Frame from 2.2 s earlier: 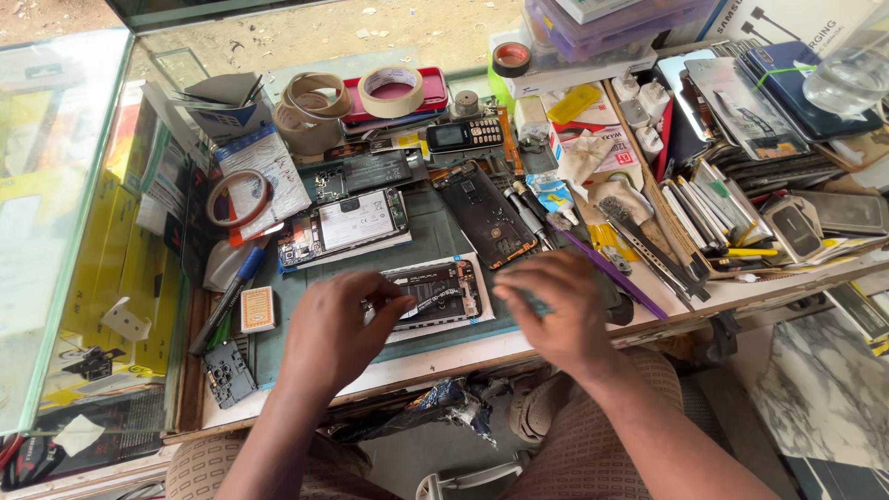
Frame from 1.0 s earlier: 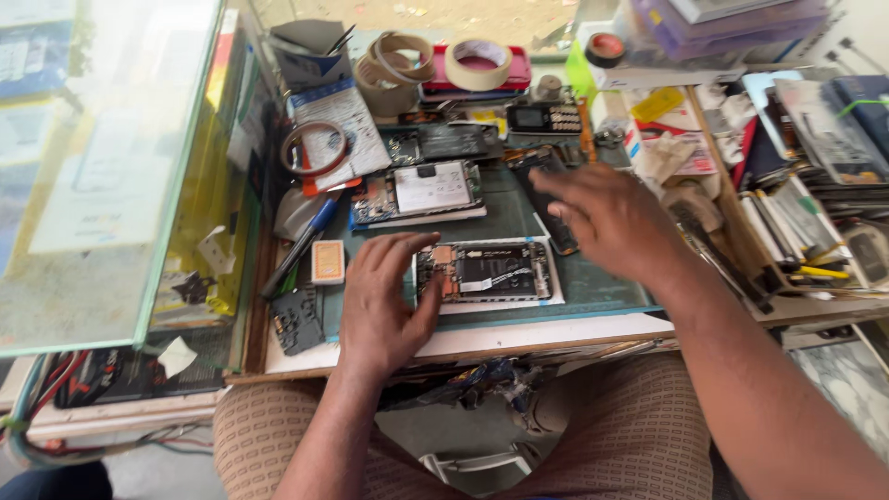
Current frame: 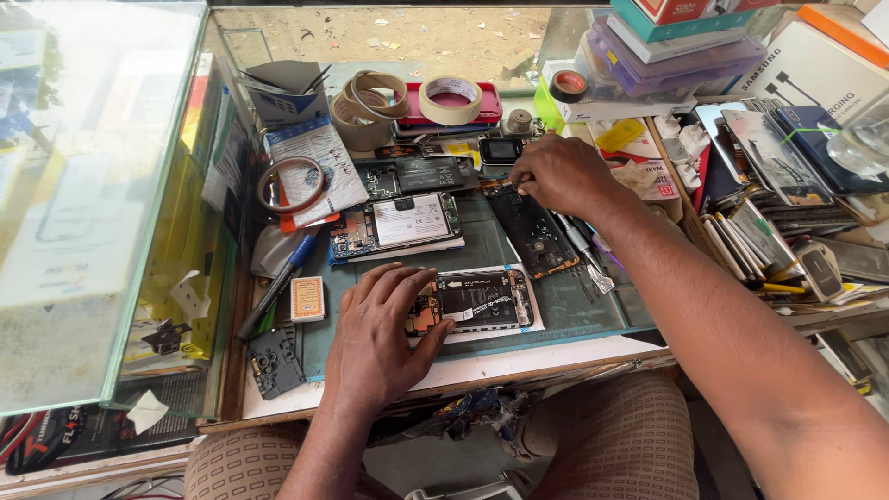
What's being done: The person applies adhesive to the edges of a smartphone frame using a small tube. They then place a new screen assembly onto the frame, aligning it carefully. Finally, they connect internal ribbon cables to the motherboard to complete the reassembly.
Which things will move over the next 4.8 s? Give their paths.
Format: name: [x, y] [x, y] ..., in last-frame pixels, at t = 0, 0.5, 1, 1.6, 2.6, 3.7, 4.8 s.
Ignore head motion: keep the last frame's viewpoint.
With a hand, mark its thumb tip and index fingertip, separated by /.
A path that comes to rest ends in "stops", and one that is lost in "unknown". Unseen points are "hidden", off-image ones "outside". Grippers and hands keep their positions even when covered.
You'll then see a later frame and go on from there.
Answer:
small black plastic phone cover piece: [500, 183] [517, 180] [558, 249] [542, 353] [529, 378] [523, 292] [517, 294]
left hand: [446, 323]/[427, 271] [443, 322]/[426, 275] [444, 319]/[444, 302] [522, 375]/[521, 359] [522, 365]/[512, 313] [495, 334]/[469, 265] [513, 340]/[499, 293]
right hand: [525, 190]/[521, 184] [528, 178]/[530, 174] [559, 255]/[552, 249] [569, 348]/[558, 332] [531, 420]/[537, 353] [529, 330]/[523, 282] [525, 328]/[519, 280]

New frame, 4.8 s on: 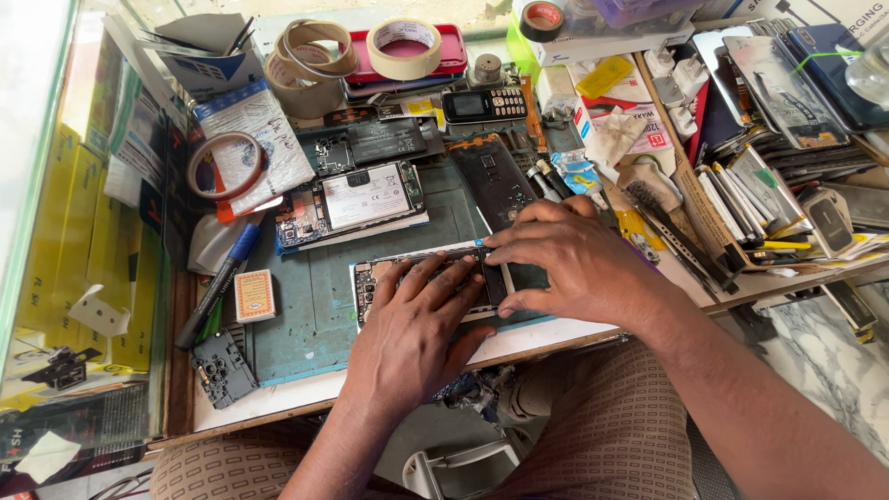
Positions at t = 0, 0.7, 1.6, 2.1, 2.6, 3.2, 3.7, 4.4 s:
silver precision screwdriver: [545, 185] [545, 185] [545, 185] [545, 185] [545, 185] [567, 194] [560, 191] [679, 249]
long purple plastic tool: [646, 251] [646, 251] [646, 251] [646, 251] [646, 251] [623, 285] [607, 308] [617, 202]
left hand: [488, 332]/[473, 279] [486, 328]/[475, 276] [501, 351]/[487, 281] [483, 319]/[486, 276] [471, 318]/[474, 280] [468, 316]/[470, 282] stops
right hand: [503, 317]/[496, 263] [503, 307]/[500, 270] [507, 311]/[500, 273] [501, 318]/[509, 294] [496, 322]/[501, 299] [561, 218]/[567, 204] [562, 208]/[571, 194] [629, 235]/[650, 222]

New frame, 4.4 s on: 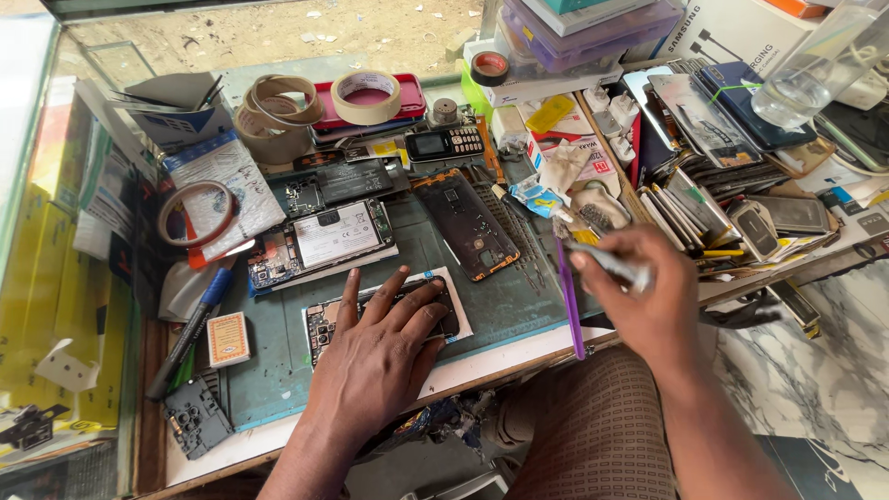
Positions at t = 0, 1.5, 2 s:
silver precision screwdriver: [611, 264] [571, 276] [585, 260]
right hand: [582, 254]/[600, 241] [536, 278]/[556, 265] [550, 251]/[567, 244]

